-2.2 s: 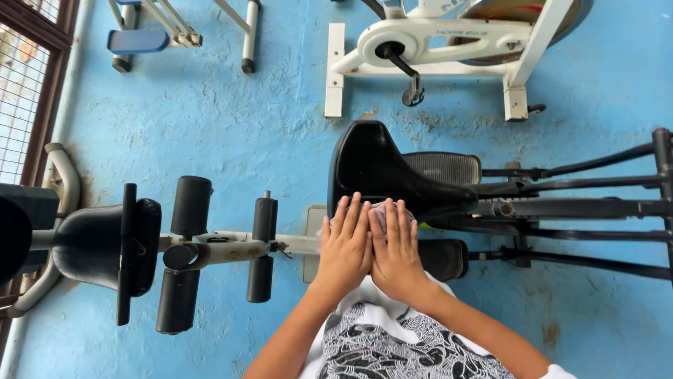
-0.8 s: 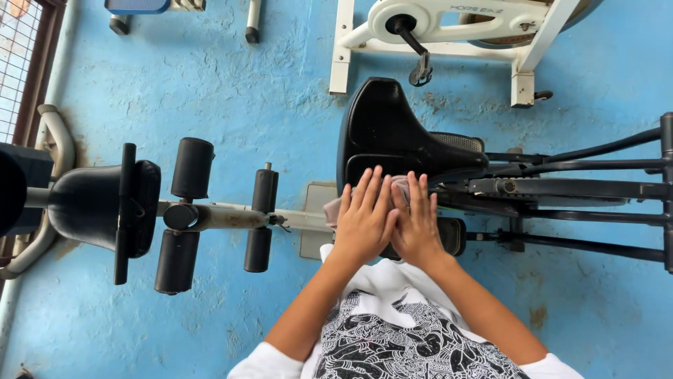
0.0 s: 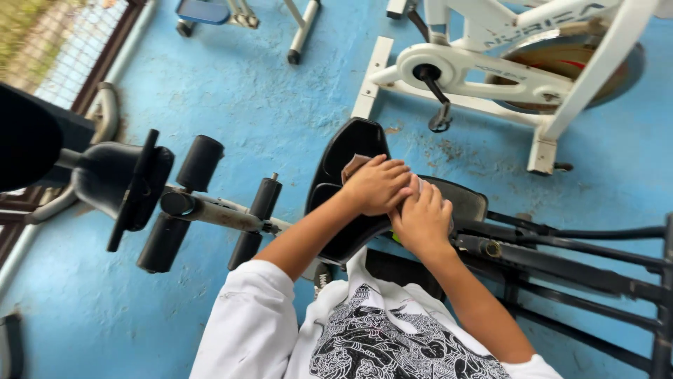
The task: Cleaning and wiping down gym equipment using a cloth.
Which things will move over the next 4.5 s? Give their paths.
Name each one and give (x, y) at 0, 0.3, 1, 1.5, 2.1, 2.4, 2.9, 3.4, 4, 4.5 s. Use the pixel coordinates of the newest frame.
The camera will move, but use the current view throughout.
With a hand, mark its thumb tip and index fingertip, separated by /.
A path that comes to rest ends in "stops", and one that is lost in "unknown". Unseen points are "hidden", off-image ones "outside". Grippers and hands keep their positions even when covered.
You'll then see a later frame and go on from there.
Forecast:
pale pink cloth: (381, 179) (351, 135) (335, 208) (350, 182) (360, 140) (333, 181) (340, 226) (409, 209) (354, 152) (351, 144)
left hand: (414, 190)/(412, 174) (379, 135)/(381, 123) (305, 219)/(302, 197) (349, 182)/(351, 157) (349, 136)/(354, 121) (307, 187)/(314, 172) (330, 256)/(304, 234) (447, 232)/(428, 197) (397, 167)/(400, 144) (384, 156)/(375, 125)
right hand: (389, 206)/(415, 176) (362, 157)/(380, 134) (315, 235)/(295, 204) (346, 203)/(351, 166) (339, 158)/(347, 128) (310, 206)/(306, 179) (334, 260)/(313, 238) (435, 227)/(426, 197) (360, 220)/(385, 152) (352, 187)/(373, 130)

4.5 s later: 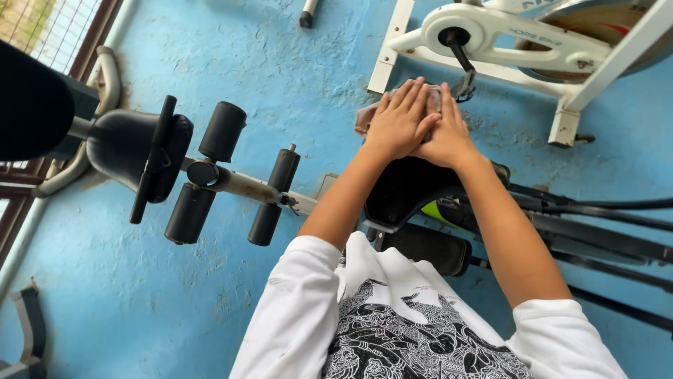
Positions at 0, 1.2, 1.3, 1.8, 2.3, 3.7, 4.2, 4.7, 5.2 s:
pale pink cloth: (402, 108) (410, 91) (412, 87) (419, 127) (434, 160) (552, 278) (657, 245) (590, 223) (569, 216)
left hand: (437, 120)/(427, 88) (413, 103)/(401, 69) (413, 99)/(401, 67) (431, 137)/(430, 105) (437, 181)/(448, 154) (516, 280)/(524, 278) (582, 222)/(591, 217) (545, 214)/(541, 210) (514, 195)/(521, 194)
right hand: (404, 153)/(427, 93) (389, 145)/(402, 78) (393, 138)/(403, 74) (405, 162)/(433, 110) (423, 183)/(451, 158) (566, 275)/(581, 282) (630, 245)/(659, 243) (574, 218)/(576, 209) (564, 212)/(564, 205)

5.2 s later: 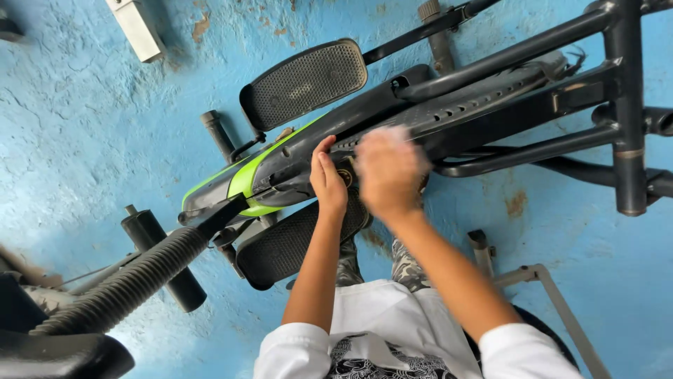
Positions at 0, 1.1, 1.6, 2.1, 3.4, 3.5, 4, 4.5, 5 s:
pale pink cloth: (387, 151) (602, 79) (618, 70) (610, 67) (502, 75) (478, 84) (417, 96) (445, 79) outside
left hand: (317, 153)/(330, 137) (452, 138)/(452, 111) (483, 113)/(474, 116) (484, 113)/(475, 119) (468, 112)/(458, 72) (457, 116)/(445, 77) (431, 121)/(418, 93) (436, 111)/(424, 80) (442, 109)/(443, 75)
right hand: (374, 153)/(374, 134) (568, 92)/(567, 75) (618, 68)/(622, 47) (605, 66)/(611, 44) (437, 98)/(443, 71) (412, 99)/(418, 88) (383, 121)/(383, 99) (423, 103)/(412, 89) outside

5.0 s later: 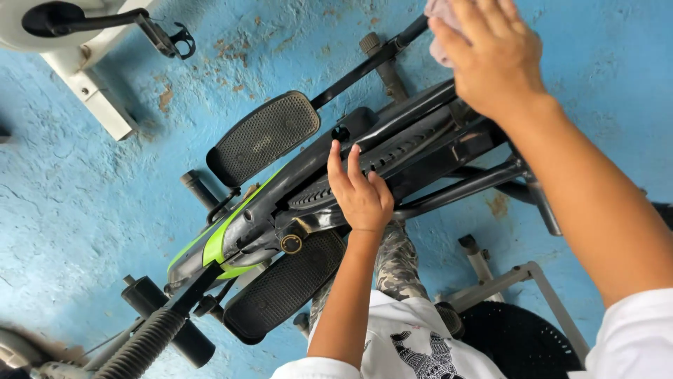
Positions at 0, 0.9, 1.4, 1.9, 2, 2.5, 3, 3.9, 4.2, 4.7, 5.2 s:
pale pink cloth: (450, 26) (517, 52) (461, 23) (563, 104) (586, 122) (491, 134) (428, 210) (459, 206) (471, 205) (508, 177) (520, 195)
left hand: (366, 173)/(356, 148) (371, 170)/(368, 144) (372, 174)/(371, 147) (370, 171)/(369, 146) (370, 171)/(370, 146) (368, 171)/(368, 145) (370, 166)/(376, 155) (371, 171)/(381, 161) stops
right hand: (457, 48)/(432, 20) (542, 44)/(551, 19) (427, 57)/outside unknown

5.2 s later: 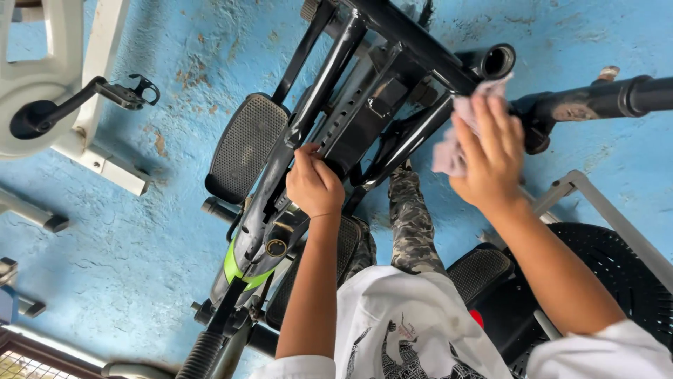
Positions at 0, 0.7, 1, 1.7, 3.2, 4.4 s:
pale pink cloth: (466, 128) (375, 83) (374, 96) (475, 117) (220, 287) (250, 186)
left hand: (308, 160)/(315, 148) (310, 161)/(316, 153) (313, 162)/(317, 153) (315, 162)/(321, 151) (230, 331)/(226, 316) (244, 244)/(231, 241)
right hand: (458, 137)/(454, 112) (374, 64)/(372, 74) (371, 72)/(369, 80) (466, 111)/(501, 71) (218, 291)/(203, 276) (267, 202)/(245, 195)

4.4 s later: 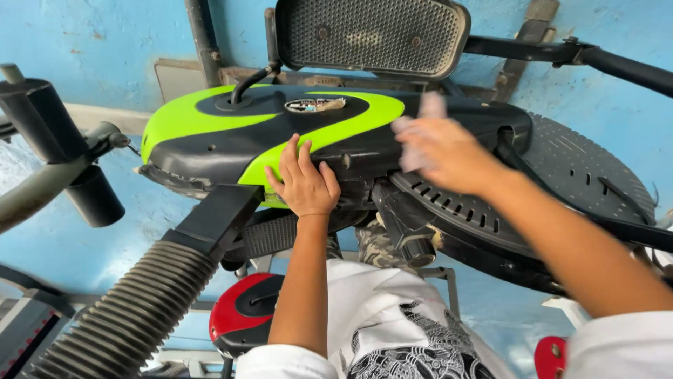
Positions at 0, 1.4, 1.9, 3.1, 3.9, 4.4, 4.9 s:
pale pink cloth: (419, 135) (497, 107) (485, 106) (245, 123) (224, 133) (211, 132) (134, 151)
left hand: (320, 162)/(308, 141) (327, 163)/(316, 146) (327, 164)/(315, 147) (329, 170)/(304, 148) (314, 185)/(280, 164) (309, 164)/(308, 165) (303, 167)/(307, 168)
right hand: (412, 168)/(400, 132) (474, 96)/(499, 95) (451, 107)/(458, 103) (254, 144)/(241, 130) (223, 150)/(215, 128) (205, 144)/(191, 130) (138, 171)/(126, 156)

